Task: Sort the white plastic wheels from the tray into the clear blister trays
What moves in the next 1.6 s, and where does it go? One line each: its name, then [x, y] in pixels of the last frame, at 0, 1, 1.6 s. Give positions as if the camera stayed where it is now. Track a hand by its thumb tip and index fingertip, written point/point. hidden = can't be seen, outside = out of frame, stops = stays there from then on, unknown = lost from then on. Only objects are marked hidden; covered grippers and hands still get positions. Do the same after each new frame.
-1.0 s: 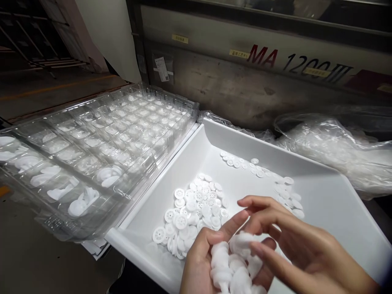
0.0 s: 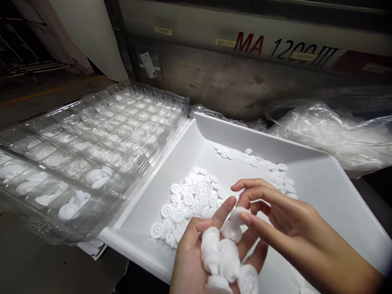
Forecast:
handful of white plastic wheels: [227, 255] [224, 246] [223, 241]
left hand: [216, 216]/[227, 201] [213, 211]/[222, 198] [211, 207]/[219, 195]
right hand: [240, 214]/[238, 220] [234, 228]/[239, 231] [231, 225]/[239, 225]

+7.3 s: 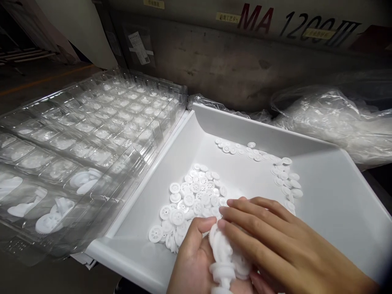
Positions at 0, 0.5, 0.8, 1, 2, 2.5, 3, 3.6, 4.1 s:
handful of white plastic wheels: [225, 260] [235, 260] [227, 265] [231, 265] [236, 268] [242, 269] [244, 264] [234, 275] [232, 286]
left hand: [221, 215]/[234, 199] [222, 222]/[239, 205] [225, 226]/[223, 210] [228, 235]/[215, 217] [231, 228]/[246, 223] [238, 248]/[254, 219] [231, 242]/[246, 212] [237, 242]/[236, 214] unknown
right hand: [251, 267]/[221, 227] [260, 258]/[241, 220] [254, 256]/[228, 231] [255, 250]/[238, 246] [265, 261]/[232, 220] [263, 253]/[239, 200] [257, 259]/[235, 199] [251, 264]/[224, 235] [241, 261]/[234, 254]

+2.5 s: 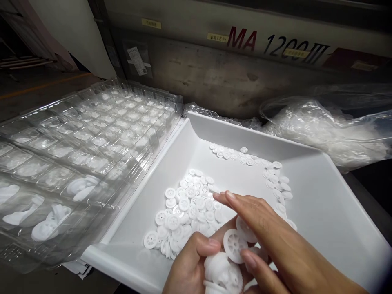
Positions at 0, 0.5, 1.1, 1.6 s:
handful of white plastic wheels: [228, 263] [230, 259] [222, 271] [222, 282]
left hand: [226, 246]/[240, 219] [220, 241]/[234, 212] [226, 241]/[226, 215] unknown
right hand: [248, 248]/[225, 200] [243, 255]/[222, 200] [238, 260]/[214, 234] [229, 258]/[225, 253]

